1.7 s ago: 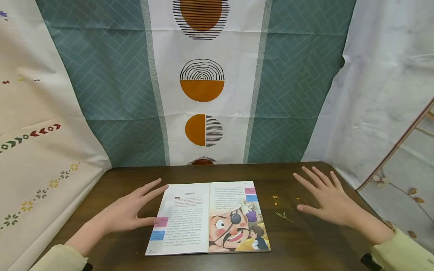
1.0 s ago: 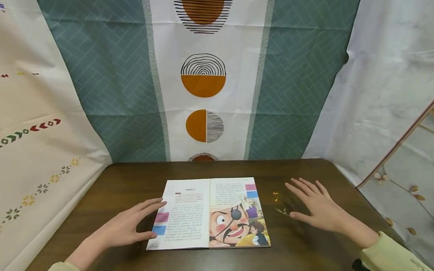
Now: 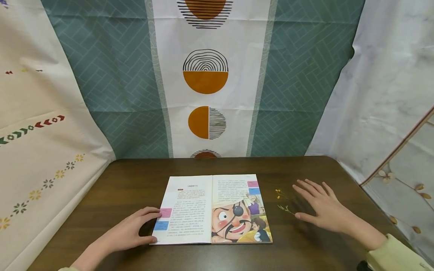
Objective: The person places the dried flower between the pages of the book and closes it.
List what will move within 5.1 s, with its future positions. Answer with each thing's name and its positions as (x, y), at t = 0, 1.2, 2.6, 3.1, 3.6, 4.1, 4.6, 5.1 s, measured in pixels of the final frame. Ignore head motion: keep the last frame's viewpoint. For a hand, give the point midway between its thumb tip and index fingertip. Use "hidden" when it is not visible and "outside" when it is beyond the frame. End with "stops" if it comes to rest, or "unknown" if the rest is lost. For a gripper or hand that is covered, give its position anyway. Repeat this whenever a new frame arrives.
dried sprig with a small yellow bud: (302, 194) (302, 194) (302, 194) (300, 194) (299, 199) (300, 198) (298, 196) (284, 191)
right hand: (292, 201) (304, 198) (304, 202) (307, 201) (309, 200) (310, 200) (309, 198) (293, 191)

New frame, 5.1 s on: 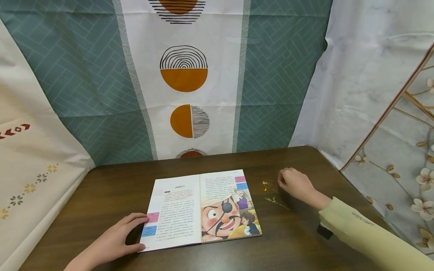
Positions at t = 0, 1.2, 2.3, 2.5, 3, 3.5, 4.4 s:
dried sprig with a small yellow bud: (271, 184) (227, 183) (222, 193) stops
left hand: (147, 234) (147, 233) (147, 233) (147, 233) (147, 233) (147, 233) (142, 226)
right hand: (280, 183) (234, 183) (228, 192) (228, 192) (228, 192) (230, 191) (234, 193)

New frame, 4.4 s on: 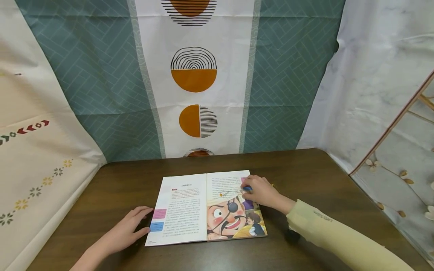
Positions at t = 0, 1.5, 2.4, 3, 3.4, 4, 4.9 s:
left hand: (150, 221) (150, 223) (149, 219) (154, 208) unknown
right hand: (240, 194) (260, 201) (269, 196) (274, 192) (278, 191) (280, 190) (283, 190)

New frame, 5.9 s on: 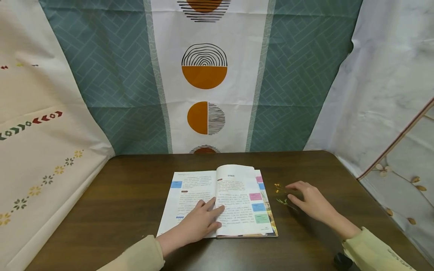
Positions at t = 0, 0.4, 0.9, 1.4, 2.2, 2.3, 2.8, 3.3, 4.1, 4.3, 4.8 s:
left hand: (221, 217) (221, 218) (221, 218) (223, 221) (225, 225) (226, 224) (226, 226) (225, 221) stops
right hand: (286, 192) (290, 193) (291, 195) (292, 197) (292, 207) (292, 207) (294, 211) (294, 211) (295, 212) (295, 212) (294, 206)

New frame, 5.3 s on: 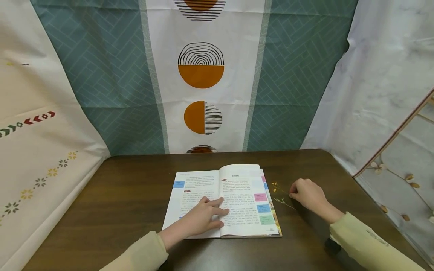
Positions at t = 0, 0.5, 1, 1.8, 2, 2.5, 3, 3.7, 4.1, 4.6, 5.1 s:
dried sprig with several yellow flowers: (279, 188) (278, 190) (270, 179) (239, 191) (238, 195) stops
right hand: (288, 197) (289, 197) (280, 188) (251, 197) (250, 201) (248, 202) (248, 203) (257, 206) (267, 212) (271, 218) (270, 222)

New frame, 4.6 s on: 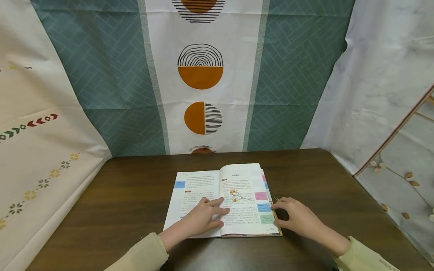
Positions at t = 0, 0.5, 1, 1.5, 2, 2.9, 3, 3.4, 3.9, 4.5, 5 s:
left hand: (225, 217) (224, 217) (225, 218) (224, 219) (196, 203) (170, 204) (170, 205) (166, 206) (166, 206) (167, 202) (178, 194)

